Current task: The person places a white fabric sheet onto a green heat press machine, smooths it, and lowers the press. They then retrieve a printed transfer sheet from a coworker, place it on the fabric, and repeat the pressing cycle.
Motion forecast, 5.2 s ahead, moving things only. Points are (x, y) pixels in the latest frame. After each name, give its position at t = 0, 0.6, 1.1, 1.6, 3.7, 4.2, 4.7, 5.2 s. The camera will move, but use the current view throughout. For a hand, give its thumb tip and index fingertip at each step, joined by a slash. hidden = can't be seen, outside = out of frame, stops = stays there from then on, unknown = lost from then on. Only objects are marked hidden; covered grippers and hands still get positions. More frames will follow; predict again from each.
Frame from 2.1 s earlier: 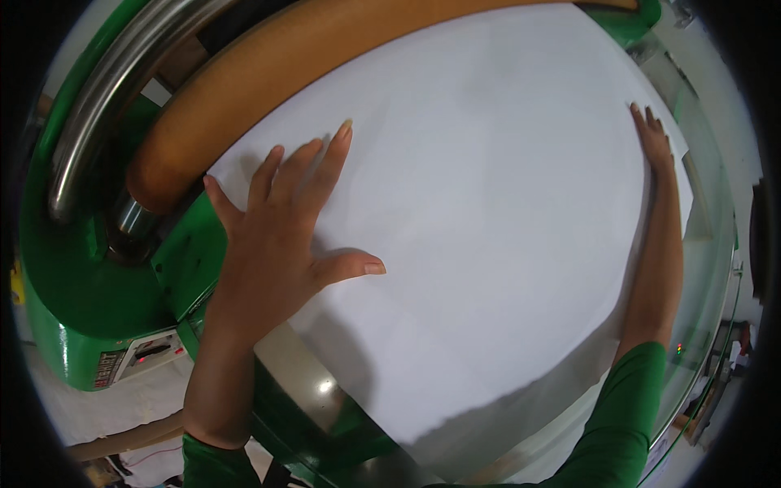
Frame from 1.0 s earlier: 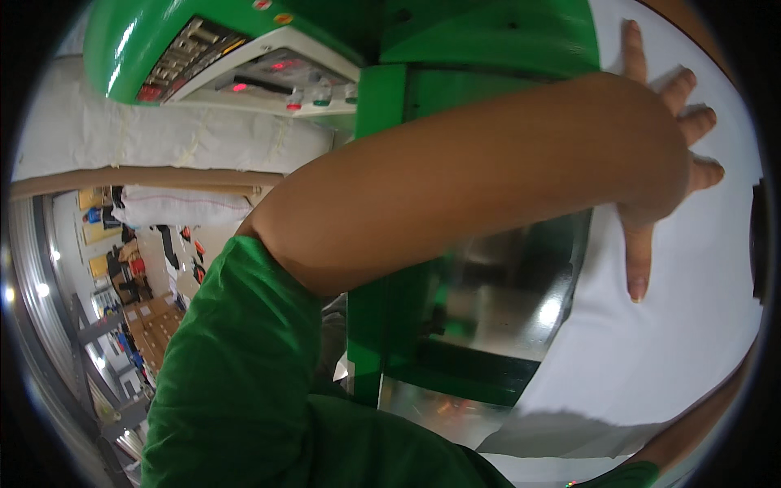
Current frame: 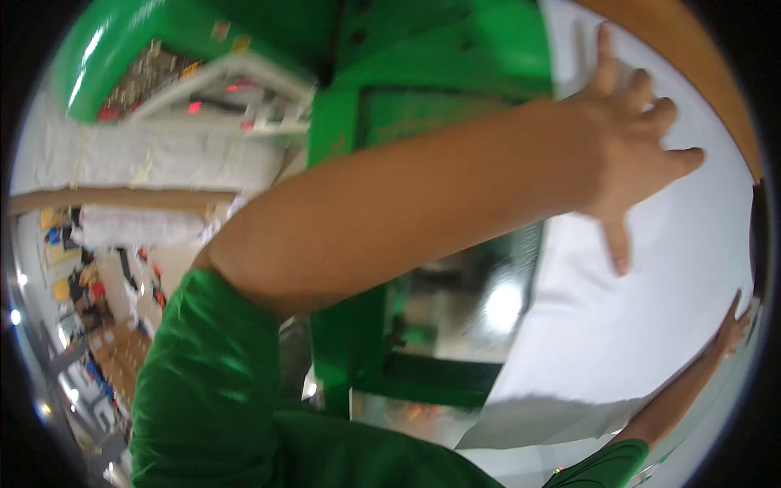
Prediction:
white fabric sheet: (653, 274) (642, 251) (646, 246) (660, 253) (660, 230) (652, 231) (631, 236) (661, 238)
left hand: (615, 245)/(684, 157) (565, 270)/(665, 173) (606, 262)/(682, 159) (547, 300)/(650, 179) (602, 320)/(668, 244) (603, 313)/(665, 236) (590, 315)/(668, 236) (549, 311)/(634, 197)

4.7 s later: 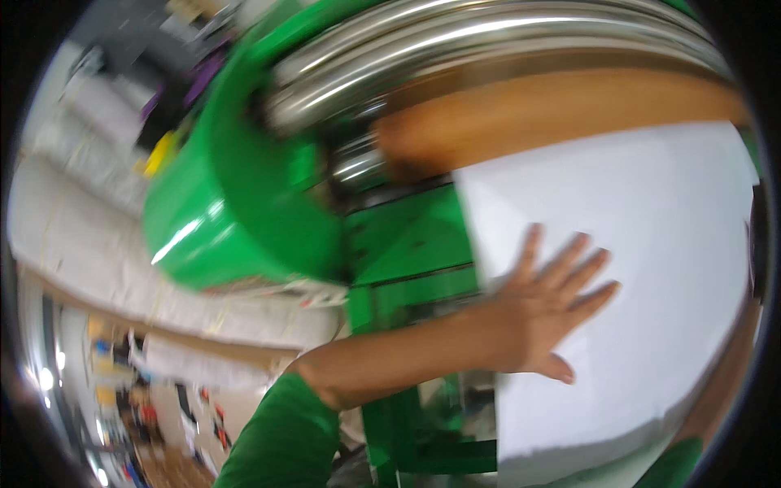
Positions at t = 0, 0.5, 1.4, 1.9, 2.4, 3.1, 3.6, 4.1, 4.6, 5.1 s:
white fabric sheet: (622, 287) (635, 276) (647, 274) (618, 270) (621, 269) (636, 265) (641, 260) (653, 254) (616, 252) (633, 246)
left hand: (561, 378)/(610, 281) (517, 387)/(568, 271) (505, 391)/(563, 270) (514, 386)/(587, 273) (516, 381)/(590, 267) (525, 401)/(583, 293) (510, 406)/(570, 316) (560, 378)/(597, 275) (677, 395)/(712, 328) (681, 395)/(713, 329)

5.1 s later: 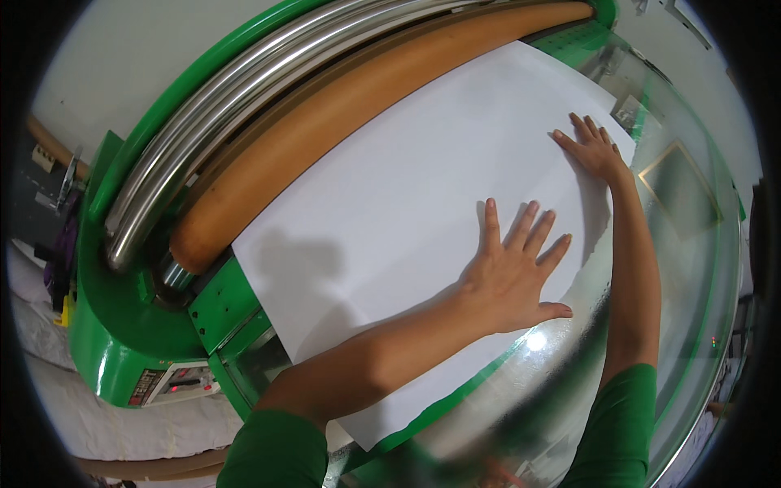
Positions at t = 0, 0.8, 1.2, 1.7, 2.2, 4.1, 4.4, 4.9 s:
white fabric sheet: (439, 213) (443, 196) (439, 196) (430, 202) (427, 214) (434, 195) stops
left hand: (565, 308)/(565, 233) (546, 263)/(536, 205) (544, 267)/(537, 209) (547, 268)/(540, 208) (546, 264)/(540, 206) (534, 258)/(523, 196) (531, 257)/(521, 197) (533, 251)/(522, 196)

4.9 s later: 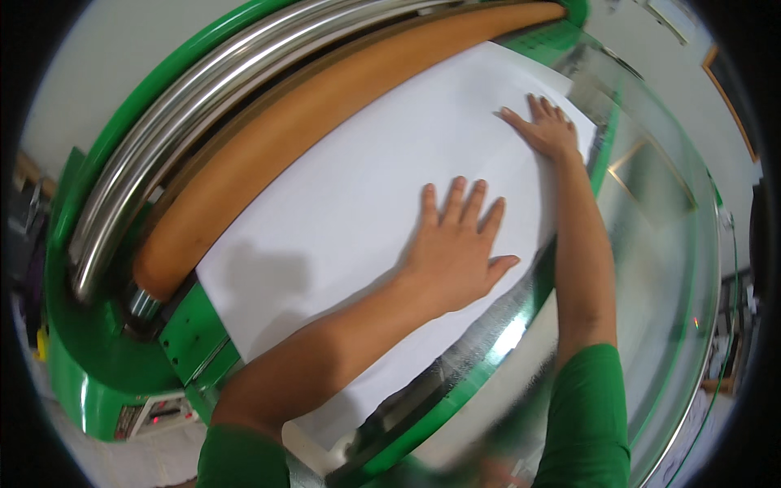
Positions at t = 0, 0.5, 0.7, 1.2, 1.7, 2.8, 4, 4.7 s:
white fabric sheet: (397, 201) (392, 216) (391, 218) (363, 231) (375, 222) (382, 214) (362, 219) (357, 215)
left hand: (510, 255)/(494, 198) (386, 285)/(357, 211) (395, 343)/(370, 267) (394, 347)/(378, 272) (387, 350)/(372, 278) (376, 352)/(365, 285) (367, 345)/(355, 279) (364, 340)/(352, 275)

